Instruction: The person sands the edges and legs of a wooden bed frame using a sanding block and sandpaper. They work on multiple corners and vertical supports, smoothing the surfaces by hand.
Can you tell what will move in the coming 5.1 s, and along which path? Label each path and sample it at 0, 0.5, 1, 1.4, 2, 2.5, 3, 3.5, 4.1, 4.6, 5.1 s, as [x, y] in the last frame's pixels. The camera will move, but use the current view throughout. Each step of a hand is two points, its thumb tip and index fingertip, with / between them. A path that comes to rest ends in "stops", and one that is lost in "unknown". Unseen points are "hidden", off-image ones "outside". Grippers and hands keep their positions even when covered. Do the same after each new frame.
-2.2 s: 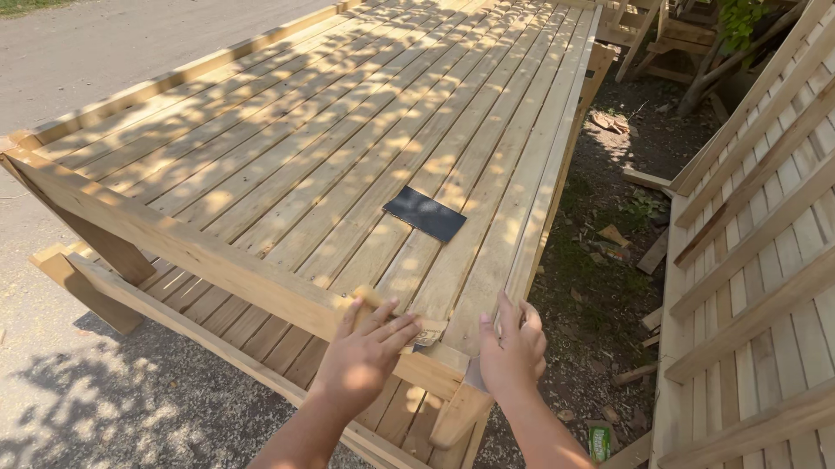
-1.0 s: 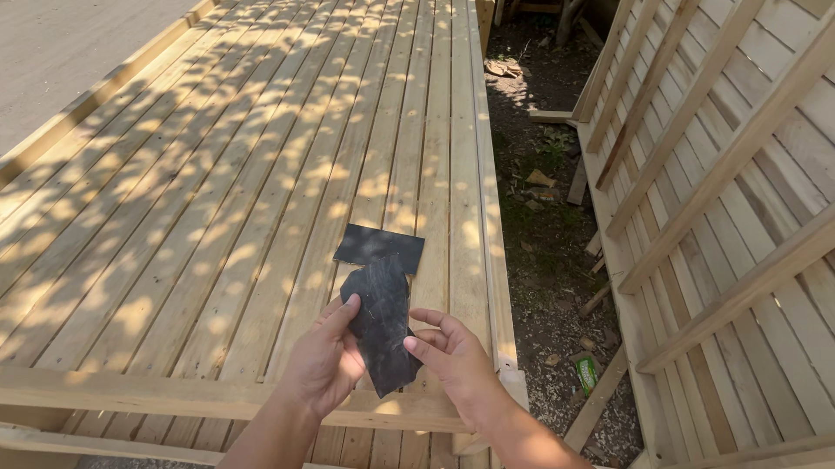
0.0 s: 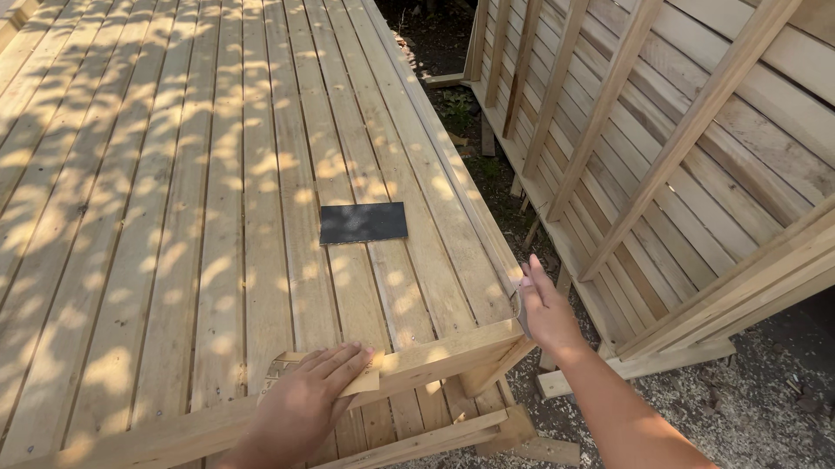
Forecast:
black sandpaper sheet with tan printed back: [324, 373] [430, 352] [442, 346] [422, 351] [433, 344] [420, 348] [436, 338] [411, 346] [391, 338] [285, 378] [236, 388]
left hand: [352, 393]/[366, 351] [465, 361]/[470, 332] [491, 337]/[485, 327] [477, 349]/[472, 341] [460, 350]/[459, 344] [454, 358]/[462, 343] [474, 346]/[479, 335] [450, 363]/[451, 345] [446, 370]/[441, 333] [348, 383]/[344, 353] [301, 396]/[306, 355]
right hand: [523, 276]/[531, 255] [515, 291]/[509, 276] [503, 288]/[498, 287] [498, 289]/[495, 286] [497, 289]/[493, 285] [500, 289]/[495, 285] stops

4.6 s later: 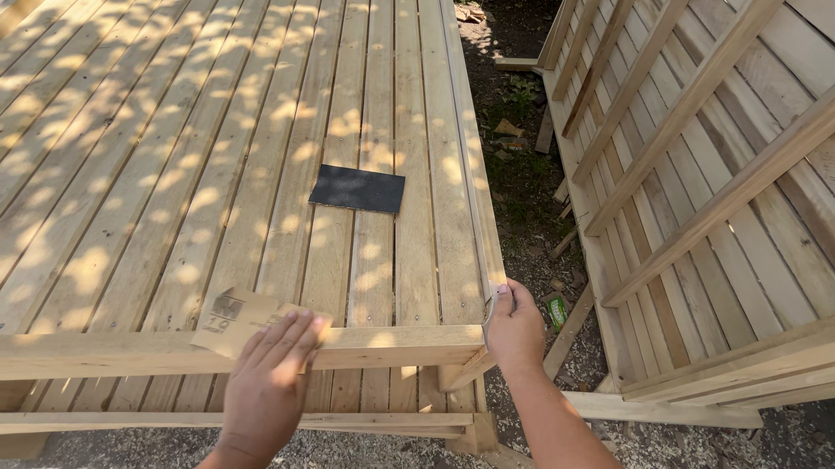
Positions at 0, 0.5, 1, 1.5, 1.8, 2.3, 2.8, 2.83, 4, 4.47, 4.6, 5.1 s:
black sandpaper sheet with tan printed back: [250, 326] [199, 323] [337, 309] [319, 323] [294, 320] [381, 320] [318, 329] [297, 331] [241, 330] [390, 339] [296, 340] [242, 340]
left hand: [311, 347]/[315, 316] [261, 347]/[275, 309] [358, 373]/[396, 342] [311, 369]/[357, 350] [302, 394]/[337, 365] [391, 383]/[433, 361] [388, 362]/[424, 317] [371, 360]/[404, 313] [335, 320]/[334, 290] [459, 328]/[443, 310] [376, 324]/[370, 300] [326, 319]/[324, 297]
right hand: [503, 288]/[503, 283] [503, 289]/[502, 283] [507, 293]/[508, 289] [493, 345]/[540, 351] [482, 376]/[492, 384] [450, 362]/[428, 363] [424, 364]/[424, 360] [427, 365]/[428, 361] [519, 320]/[522, 300] [508, 320]/[536, 306] [469, 321]/[507, 302] [469, 323]/[496, 298]

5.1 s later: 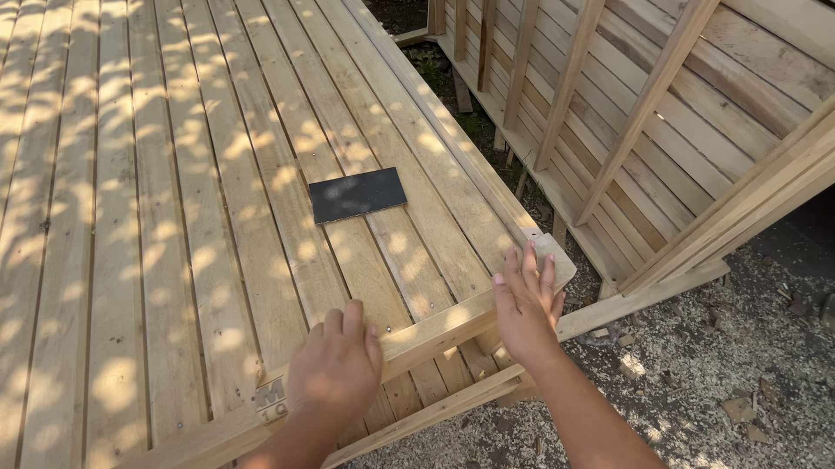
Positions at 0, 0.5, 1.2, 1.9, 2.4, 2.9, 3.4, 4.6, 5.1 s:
black sandpaper sheet with tan printed back: [298, 386] [415, 324] [420, 332] [449, 313] [212, 424] [446, 312] [461, 307] [242, 411] [313, 371]
left hand: [371, 329]/[356, 311] [478, 281]/[460, 275] [413, 362]/[411, 314] [431, 321]/[436, 319] [198, 447]/[200, 436] [435, 329]/[435, 320] [441, 319]/[444, 321] [227, 439]/[229, 424] [286, 404]/[293, 396]
right hand: [498, 278]/[508, 247] [519, 272]/[524, 250] [507, 300]/[510, 262] [463, 308]/[457, 308] [242, 421]/[232, 419] [467, 311]/[449, 307] [478, 312]/[459, 307] [262, 411]/[258, 411] [324, 371]/[319, 368]

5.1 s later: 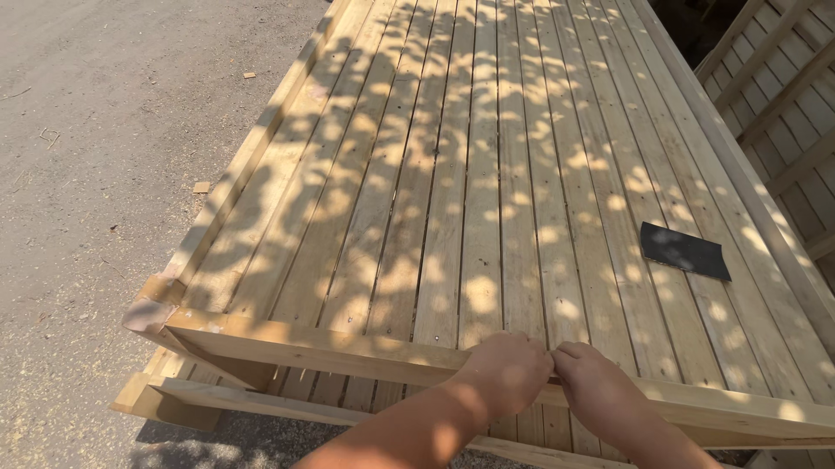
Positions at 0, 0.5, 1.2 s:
black sandpaper sheet with tan printed back: [552, 369] [263, 329] [296, 335]
left hand: [526, 381]/[525, 378] [239, 338]/[249, 331] [419, 367]/[428, 350]
right hand: [558, 375]/[549, 369] [288, 336]/[278, 327] [454, 379]/[439, 355]

